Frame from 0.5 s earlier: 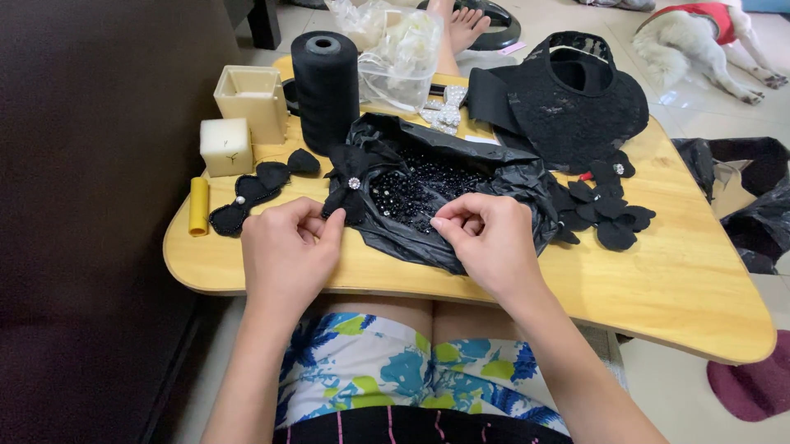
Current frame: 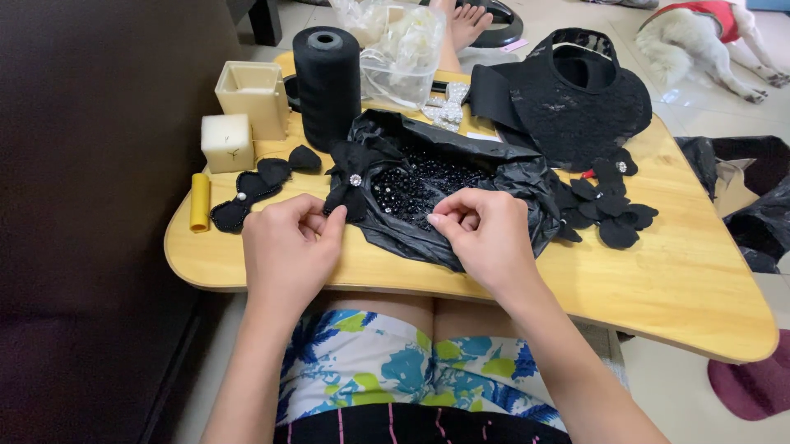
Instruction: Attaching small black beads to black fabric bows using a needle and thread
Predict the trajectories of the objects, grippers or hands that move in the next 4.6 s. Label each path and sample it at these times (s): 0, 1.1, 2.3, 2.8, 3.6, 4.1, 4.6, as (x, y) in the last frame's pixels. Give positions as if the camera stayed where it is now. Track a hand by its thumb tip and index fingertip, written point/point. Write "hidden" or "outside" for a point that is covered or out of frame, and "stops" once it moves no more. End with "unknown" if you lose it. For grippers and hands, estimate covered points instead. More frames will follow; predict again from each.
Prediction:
black fabric bow with rhinestone: (354, 180) (354, 180) (354, 180) (354, 180) (371, 211) (412, 214) (420, 235)
sewing needle with black thread: (425, 215) (442, 203) (452, 178) (447, 178) hidden hidden hidden
left hand: (338, 216)/(333, 226) (337, 216)/(334, 227) (422, 191)/(423, 181) (456, 199)/(459, 189) (354, 201)/(360, 209) (389, 187)/(392, 201) (410, 189)/(407, 204)
right hand: (443, 222)/(435, 213) (458, 206)/(451, 201) (460, 191)/(443, 184) (463, 193)/(446, 181) (593, 144)/(578, 144) (458, 193)/(447, 167) (425, 213)/(421, 211)

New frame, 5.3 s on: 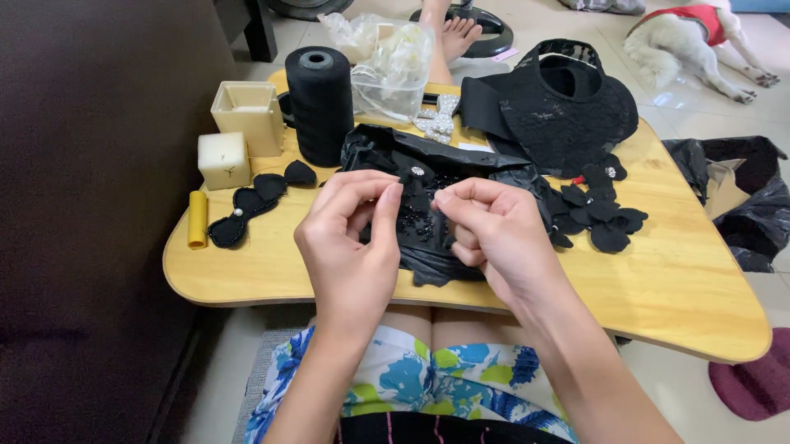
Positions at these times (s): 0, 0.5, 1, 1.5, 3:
black fabric bow with rhinestone: (415, 178) (392, 175) (389, 168) (396, 163) (331, 174)
sewing needle with black thread: (431, 200) (430, 213) (419, 211) (427, 213) (437, 209)
left hand: (396, 188)/(400, 191) (423, 204)/(412, 202) (410, 200)/(417, 204) (414, 198)/(409, 197) (323, 203)/(322, 201)
right hand: (439, 199)/(434, 203) (444, 211)/(438, 216) (437, 218)/(424, 216) (438, 213)/(427, 211) (452, 209)/(442, 217)

